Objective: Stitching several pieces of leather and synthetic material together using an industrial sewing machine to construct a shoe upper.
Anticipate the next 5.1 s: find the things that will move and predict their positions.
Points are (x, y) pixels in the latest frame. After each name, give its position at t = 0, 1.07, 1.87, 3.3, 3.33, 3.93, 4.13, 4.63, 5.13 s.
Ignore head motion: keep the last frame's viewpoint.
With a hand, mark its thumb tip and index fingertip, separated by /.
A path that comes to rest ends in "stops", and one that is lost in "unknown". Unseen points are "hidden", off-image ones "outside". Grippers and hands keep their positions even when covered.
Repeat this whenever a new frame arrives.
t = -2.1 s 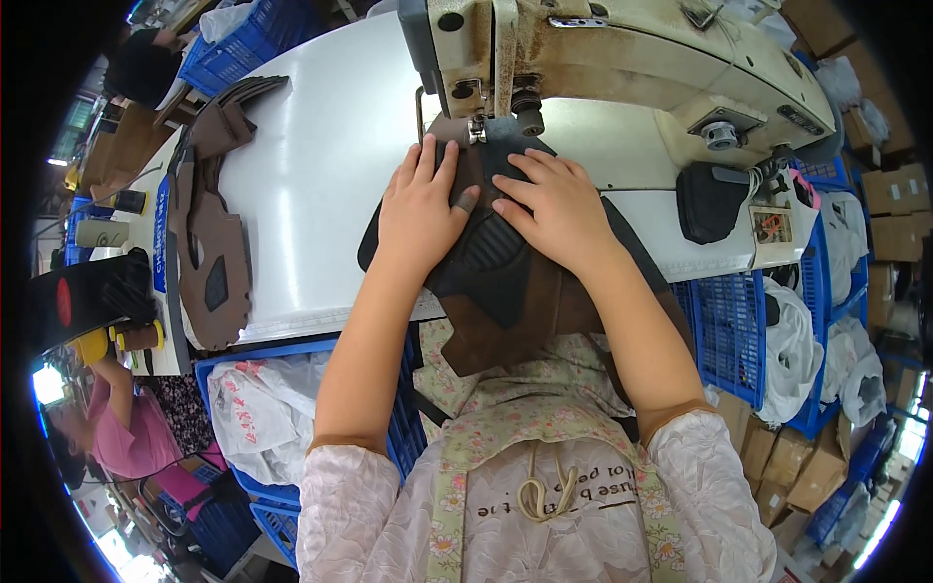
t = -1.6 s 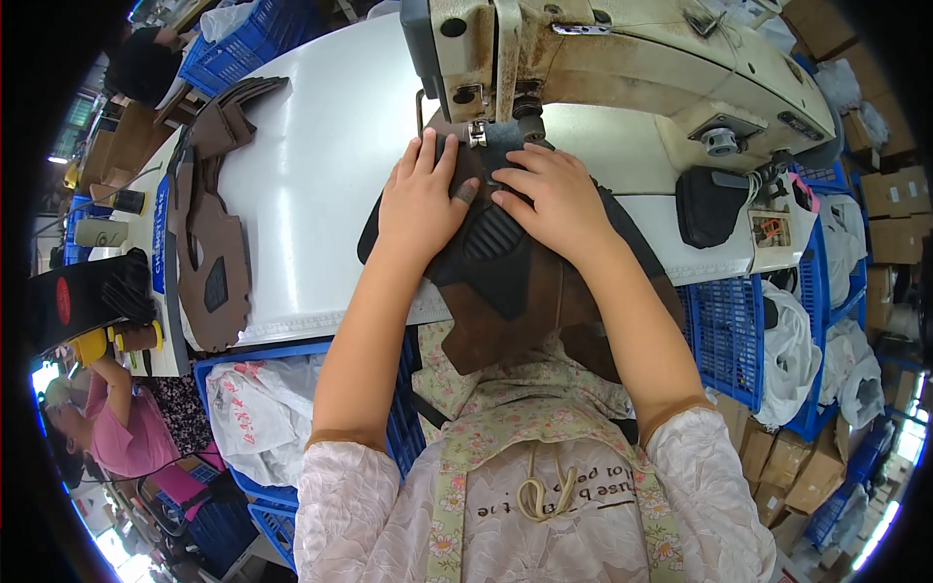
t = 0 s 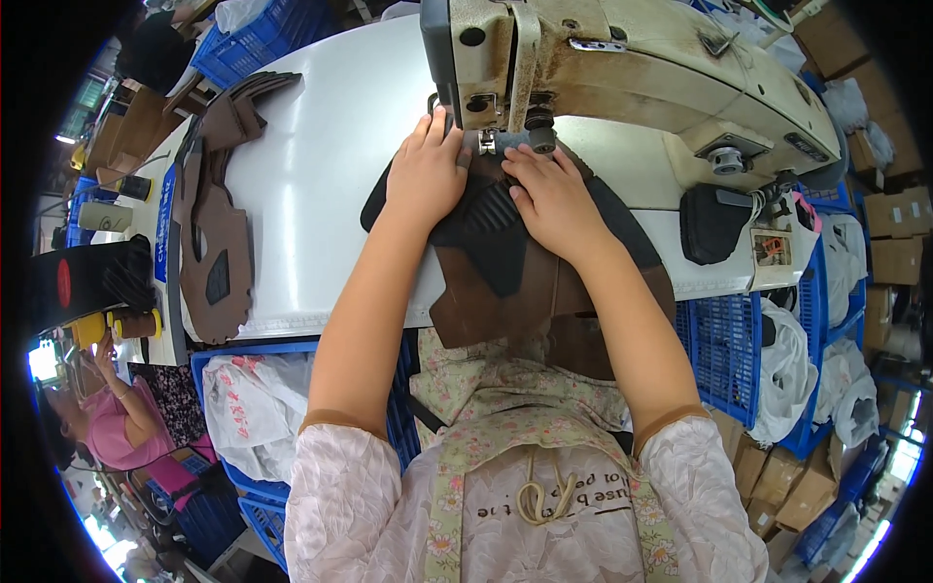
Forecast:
brown and black leather shoe upper: (528, 262) hidden (528, 248) (464, 221) (464, 221) (445, 217) (448, 218) (445, 214) (432, 211)

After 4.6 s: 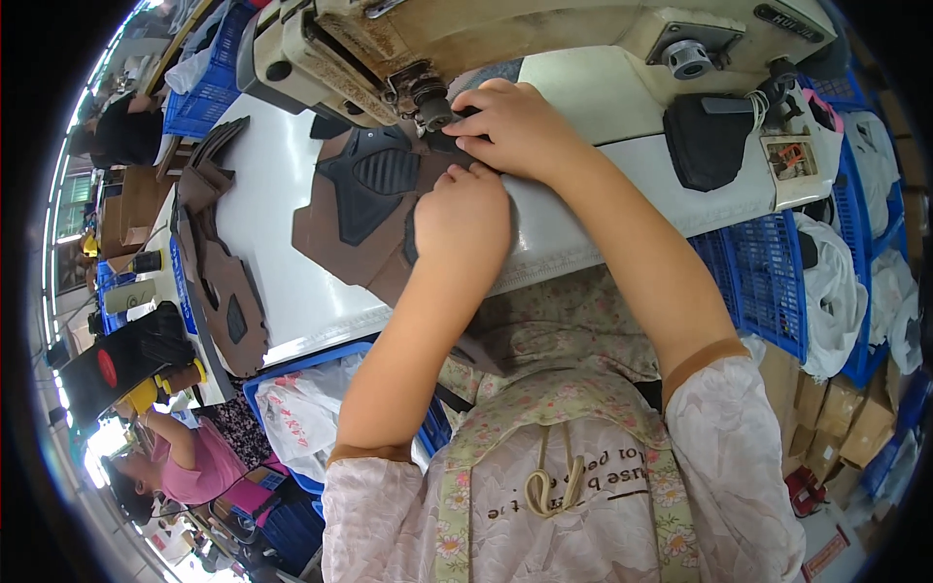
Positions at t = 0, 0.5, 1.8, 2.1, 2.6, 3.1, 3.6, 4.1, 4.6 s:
left hand: (479, 214)/(468, 180) (462, 221)/(462, 187) (484, 200)/(478, 171) (482, 192)/(477, 163) (479, 179)/(476, 158) (480, 171)/(476, 154) (486, 171)/(479, 150) (490, 169)/(481, 145) (416, 302)/(410, 294)
right hand: (464, 140)/(452, 137) (462, 144)/(450, 135) (471, 133)/(470, 125) (469, 125)/(475, 117) (466, 119)/(469, 111) (466, 113)/(467, 109) (481, 112)/(490, 111) (478, 111)/(484, 105) (476, 110)/(484, 102)

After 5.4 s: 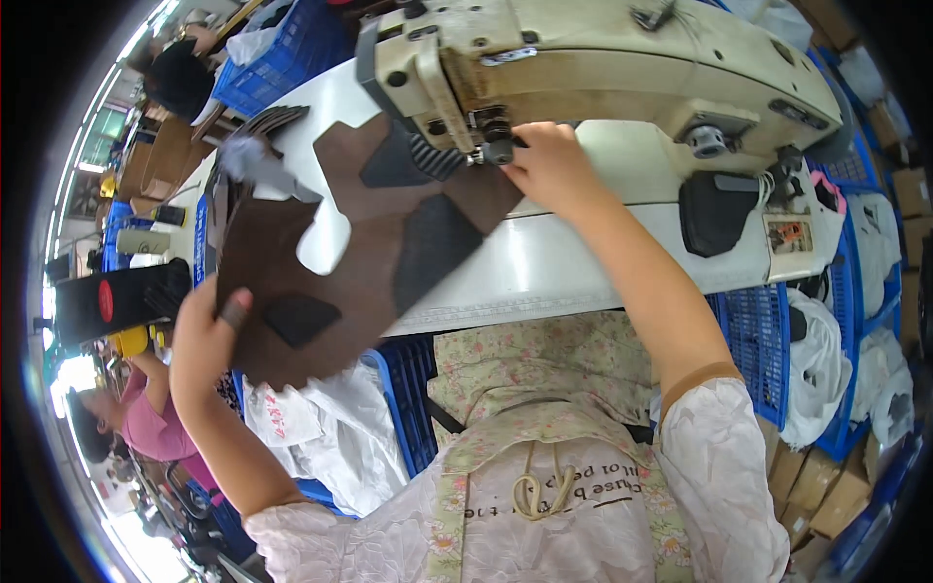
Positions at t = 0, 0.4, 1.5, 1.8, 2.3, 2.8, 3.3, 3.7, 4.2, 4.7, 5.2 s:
brown and black leather shoe upper: (401, 219) (422, 176) (402, 166) (400, 164) (403, 162) (399, 160) (400, 151) (400, 147) (401, 133) (393, 130) (396, 124)
left hand: (247, 294)/(241, 276) (362, 200)/(357, 165) (431, 205)/(473, 171) (434, 204)/(475, 172) (443, 206)/(478, 175) (443, 205)/(478, 174) (430, 203)/(467, 173) (428, 204)/(460, 175) (431, 197)/(462, 170) (443, 178)/(457, 165) (441, 180)/(459, 162)
right hand: (510, 166)/(505, 156) (505, 187)/(505, 166) (517, 190)/(495, 174) (519, 187)/(495, 171) (526, 189)/(500, 173) (529, 187)/(500, 171) (528, 185)/(499, 166) (527, 199)/(514, 190) (525, 197)/(508, 184) (520, 194)/(500, 186) (507, 189)/(509, 181)

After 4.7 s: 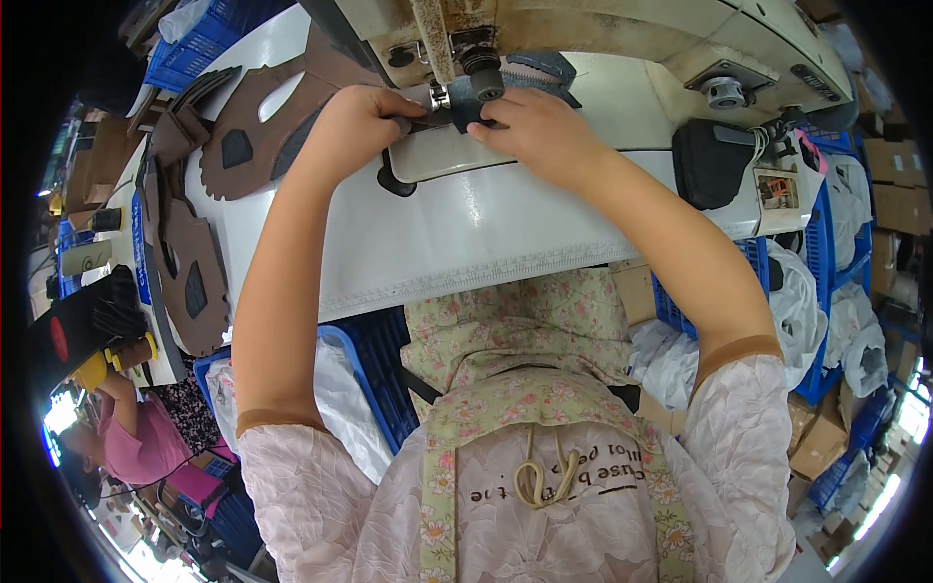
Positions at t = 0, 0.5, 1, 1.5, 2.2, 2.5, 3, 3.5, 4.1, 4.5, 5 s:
left hand: (400, 126)/(415, 110) (397, 129)/(418, 107) (395, 131)/(422, 108) (393, 126)/(426, 100) (408, 106)/(418, 95) (407, 107)/(419, 95) (407, 107)/(419, 97) (410, 109)/(420, 99) (408, 110)/(419, 102) (407, 110)/(417, 102) (395, 112)/(409, 96)
right hand: (493, 139)/(469, 131) (477, 135)/(479, 125) (480, 133)/(469, 120) (475, 127)/(465, 114) (455, 112)/(466, 103) (455, 112)/(467, 99) (452, 111)/(466, 98) (458, 110)/(468, 102) (463, 108)/(466, 103) (462, 109)/(465, 103) (725, 103)/(718, 92)

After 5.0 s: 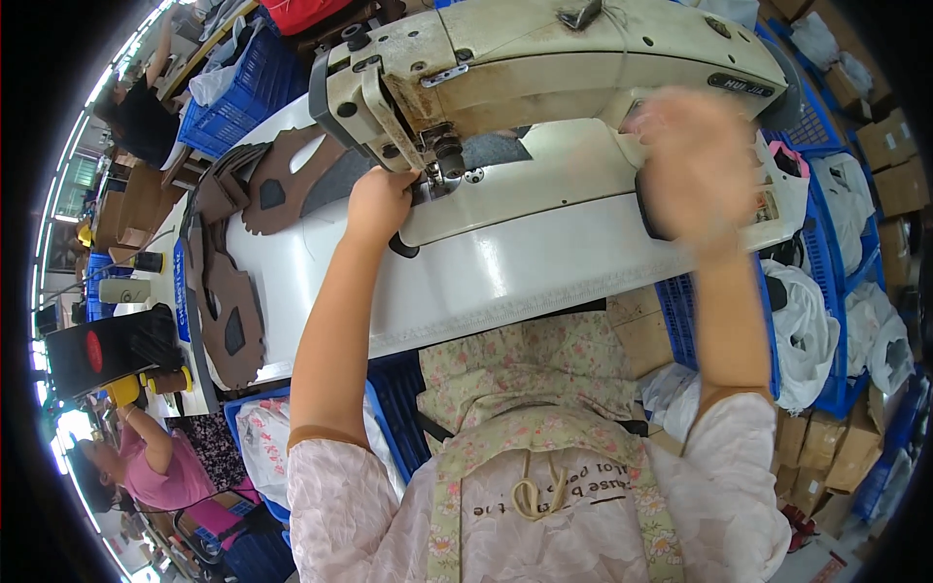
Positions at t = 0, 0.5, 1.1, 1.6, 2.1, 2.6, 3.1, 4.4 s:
brown and black leather shoe upper: (347, 163) (334, 175) (348, 163) (338, 172) (342, 174) (363, 163) (347, 171) (322, 153)
orange-handled thread snips: (757, 207) (757, 207) (757, 207) (757, 207) (757, 207) (748, 212) (782, 214) hidden
dark gray sewing machine handwheel: (787, 99) (770, 82) (788, 100) (782, 98) (790, 102) stops
left hand: (406, 186)/(416, 171) (395, 194)/(408, 177) (409, 186)/(416, 176) (399, 192)/(413, 173) (400, 189)/(414, 169) (386, 186)/(391, 178) (392, 180)/(401, 173) (395, 147)/(392, 121)
right hand: (654, 138)/(644, 129) (777, 94)/(780, 100) (770, 132)/(777, 133) (773, 125)/(778, 129) (791, 108)/(793, 118) (749, 219)/(743, 208) (801, 211)/(794, 203) (423, 268)/(431, 221)

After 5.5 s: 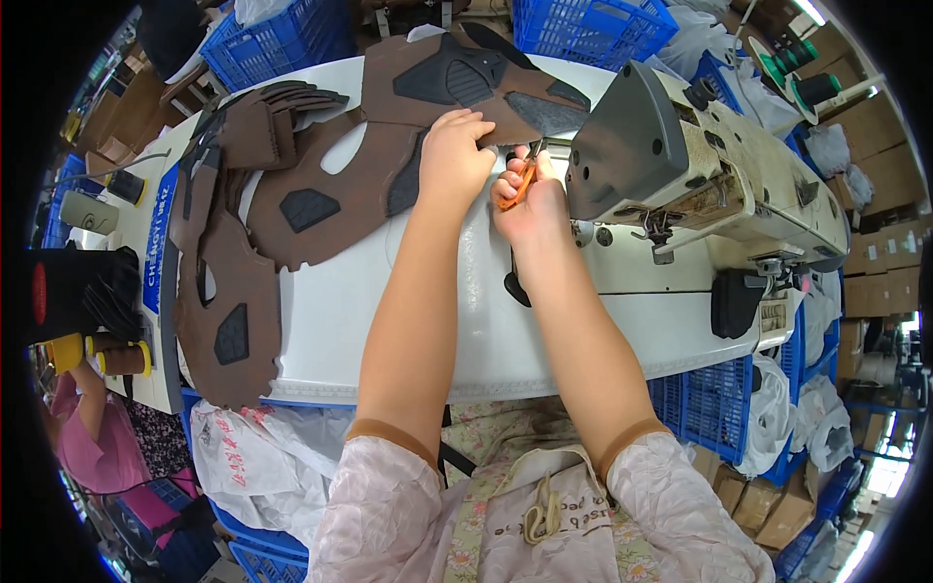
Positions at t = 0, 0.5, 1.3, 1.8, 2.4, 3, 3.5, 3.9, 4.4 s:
brown and black leather shoe upper: (401, 134) (397, 134) outside (87, 313) (366, 564) (395, 541) (418, 534) (384, 528) (363, 559)
orange-handled thread snips: (522, 178) (523, 234) (545, 340) (669, 466) (582, 540) (550, 567) (558, 580) (610, 558) (467, 551)
left hand: (485, 150)/(488, 124) (481, 154)/(485, 125) outside unknown
right hand: (547, 154)/(520, 149) (537, 197)/(505, 197) (545, 323)/(499, 338) (664, 479)/(610, 483) (561, 559)/(553, 512) outside/(525, 532) outside/(546, 553) (568, 570)/(596, 535) (477, 548)/(465, 542)

